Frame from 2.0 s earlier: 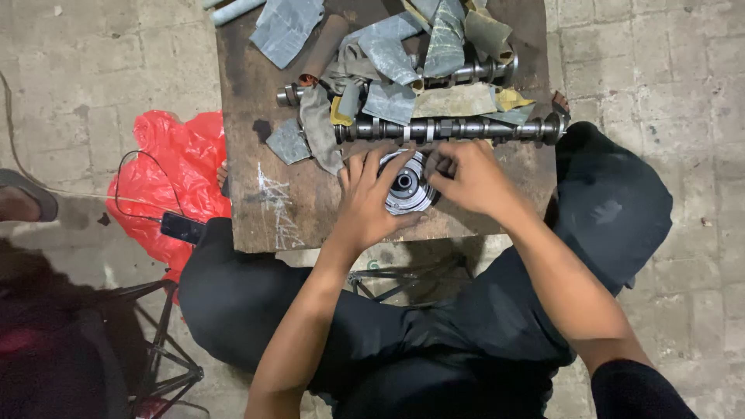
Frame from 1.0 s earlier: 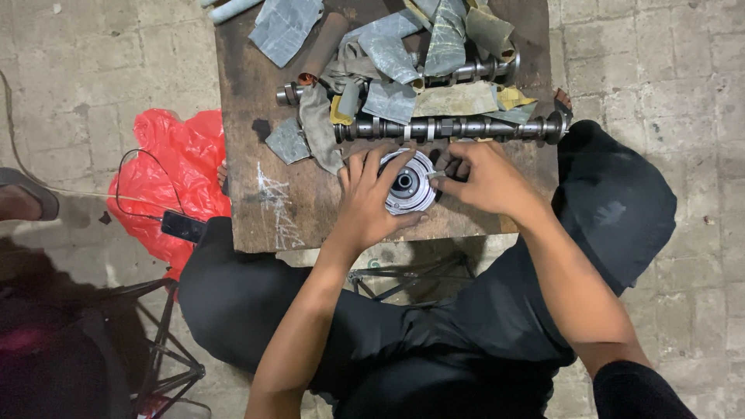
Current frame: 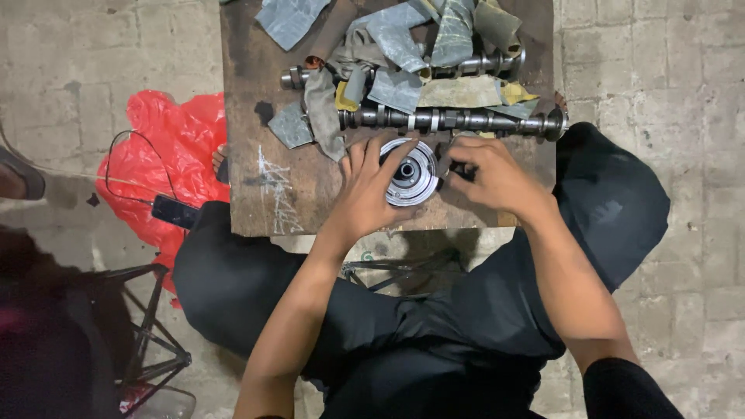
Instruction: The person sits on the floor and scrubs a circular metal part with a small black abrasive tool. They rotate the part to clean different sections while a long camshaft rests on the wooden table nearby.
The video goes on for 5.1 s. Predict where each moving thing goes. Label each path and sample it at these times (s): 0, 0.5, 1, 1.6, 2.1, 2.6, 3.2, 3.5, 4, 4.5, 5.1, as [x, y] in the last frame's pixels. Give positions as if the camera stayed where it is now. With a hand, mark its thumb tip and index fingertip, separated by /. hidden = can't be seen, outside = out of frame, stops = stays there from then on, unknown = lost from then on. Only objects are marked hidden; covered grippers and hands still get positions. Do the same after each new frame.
circular metal part: [406, 171] [407, 164] [408, 169] [414, 173] [445, 196] [448, 208] [438, 210] [436, 203] [431, 188] [417, 183] [403, 183]
small dark abrasive piece: [443, 164] [446, 160] [445, 154] [438, 162] [443, 174] [436, 188] [465, 184] [448, 167] [444, 165] [449, 176] [425, 174]
left hand: [417, 207]/[416, 134] [409, 209]/[411, 139] [415, 203]/[414, 157] [438, 192]/[420, 158] [423, 196]/[446, 169] [444, 201]/[450, 173] [430, 195]/[448, 177] [406, 199]/[440, 163] [420, 192]/[428, 147] [429, 195]/[408, 166] [400, 205]/[398, 176]
right hand: [456, 169]/[441, 154] [457, 164]/[450, 158] [448, 164]/[445, 157] [437, 171]/[438, 166] [439, 177]/[443, 179] [427, 194]/[429, 200] [473, 186]/[469, 174] [452, 171]/[448, 156] [450, 175]/[444, 161] [455, 188]/[451, 176] [439, 193]/[422, 171]

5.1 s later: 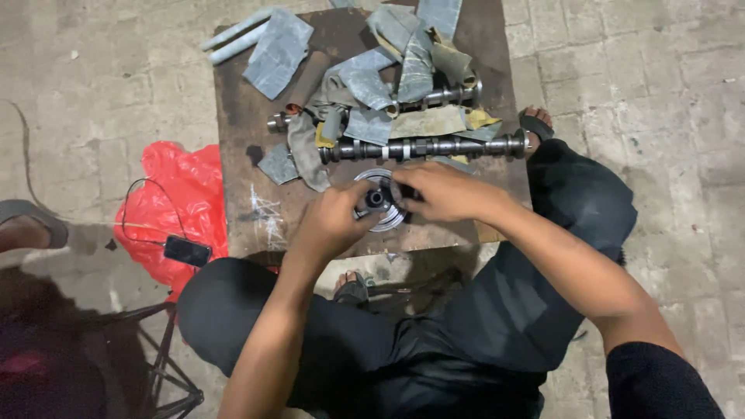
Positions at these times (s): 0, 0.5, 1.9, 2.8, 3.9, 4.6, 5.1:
small dark abrasive piece: [397, 190] [405, 195] [405, 205] [416, 217] [409, 214] [413, 210] [416, 209]
left hand: [375, 219]/[373, 194] [380, 211]/[383, 191] [377, 210]/[382, 191] [389, 195]/[381, 193] [383, 178]/[385, 173] [386, 189]/[389, 182] [387, 188]/[390, 183]
right hand: [410, 206]/[395, 188] [409, 213]/[412, 212] [407, 212]/[400, 213] [419, 226]/[416, 220] [404, 214]/[410, 217] [405, 208]/[415, 216] [416, 218]/[418, 211]

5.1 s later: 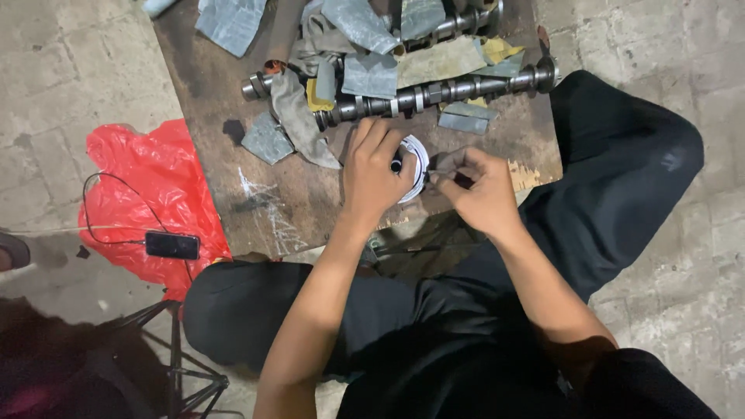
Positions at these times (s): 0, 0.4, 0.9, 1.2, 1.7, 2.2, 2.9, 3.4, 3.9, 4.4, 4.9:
small dark abrasive piece: [435, 170] [434, 170] [435, 167] [433, 168] [433, 153] [432, 150] [425, 140] [433, 159] [436, 174] stops
left hand: [404, 151]/[407, 145] [399, 147]/[406, 141] [401, 145]/[405, 144] [399, 143]/[407, 140] [399, 147]/[405, 139] [400, 151]/[406, 140] [404, 156]/[394, 108] [403, 159]/[399, 118] [427, 159]/[397, 132] [418, 171]/[400, 136] [416, 170]/[398, 135]
right hand: [437, 180]/[438, 172] [437, 173]/[434, 170] [436, 170]/[428, 166] [433, 174]/[429, 170] [436, 159]/[429, 156] [438, 161]/[435, 160] [430, 148]/[427, 150] [439, 169]/[438, 166] [441, 181]/[437, 174] [432, 178]/[431, 171] [434, 175]/[438, 178]

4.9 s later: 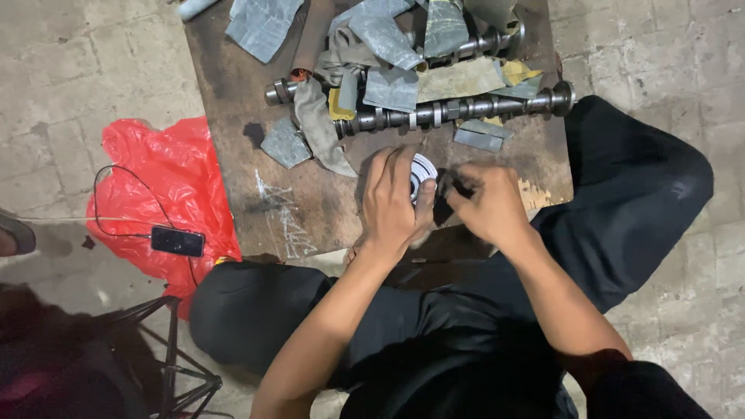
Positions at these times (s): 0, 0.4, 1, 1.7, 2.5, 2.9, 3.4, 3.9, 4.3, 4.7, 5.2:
small dark abrasive piece: [447, 185] [445, 176] [443, 179] [446, 193] [444, 166] [446, 157] [443, 166] [450, 196] [451, 197] [450, 200] [454, 188]
left hand: [433, 180]/[416, 146] [436, 179]/[417, 147] [426, 163]/[426, 153] [423, 157]/[422, 141] [426, 159]/[420, 134] [439, 168]/[424, 132] [436, 180]/[417, 119] [444, 171]/[433, 135] [436, 166]/[431, 143] [439, 169]/[431, 148] [439, 169]/[430, 158]
right hand: [447, 187]/[452, 190] [449, 183]/[445, 177] [445, 188]/[435, 178] [447, 202]/[445, 193] [446, 173]/[447, 168] [441, 167]/[449, 164] [439, 178]/[439, 169] [459, 204]/[450, 196] [447, 206]/[444, 198] [447, 210]/[444, 203] [452, 195]/[451, 188]

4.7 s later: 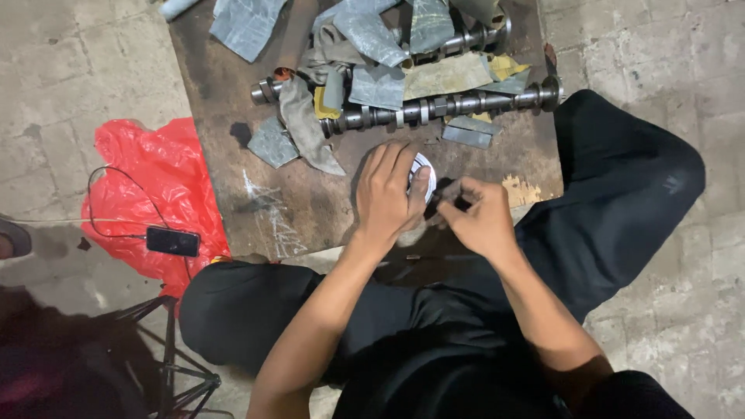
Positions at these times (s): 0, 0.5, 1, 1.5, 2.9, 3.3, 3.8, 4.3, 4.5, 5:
small dark abrasive piece: [443, 198] [448, 185] [441, 177] [442, 197] [441, 203] [436, 208] [442, 178] [440, 174] [440, 168] [438, 162]
left hand: [429, 167]/[423, 146] [429, 167]/[422, 156] [431, 172]/[424, 153] [430, 172]/[423, 153] [433, 177]/[421, 155] [433, 178]/[421, 157] [433, 179]/[424, 156] [427, 181]/[418, 153] [434, 187]/[420, 155] [431, 186]/[421, 148]
right hand: [441, 207]/[438, 201] [446, 192]/[445, 186] [443, 188]/[445, 188] [439, 203]/[439, 201] [439, 207]/[444, 200] [435, 211]/[438, 208] [439, 181]/[444, 178] [438, 183]/[439, 178] [443, 180]/[441, 170] [434, 174]/[442, 168]

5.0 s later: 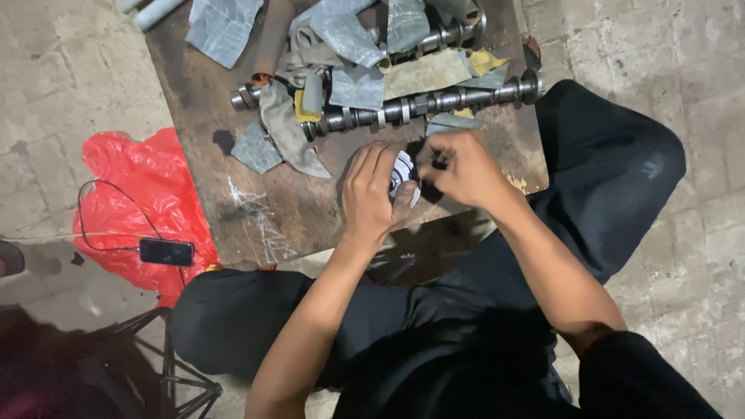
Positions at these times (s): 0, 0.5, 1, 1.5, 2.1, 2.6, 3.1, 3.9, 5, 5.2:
small dark abrasive piece: [424, 162] [428, 177] [424, 175] [421, 161] [420, 186] [412, 174] [418, 173] [414, 192] [431, 188] [428, 175]
left hand: [413, 187]/[403, 149] [401, 188]/[398, 147] [408, 190]/[402, 144] [408, 185]/[400, 143] [404, 184]/[398, 143] [403, 182]/[393, 129] [402, 183]/[391, 132] stops
right hand: [420, 174]/[428, 168] [423, 185]/[427, 181] [426, 186]/[421, 177] [422, 168]/[419, 163] [420, 192]/[419, 187] [414, 183]/[415, 179] [417, 181]/[415, 177] [421, 205]/[422, 196] [433, 197]/[435, 191] [426, 183]/[428, 180]

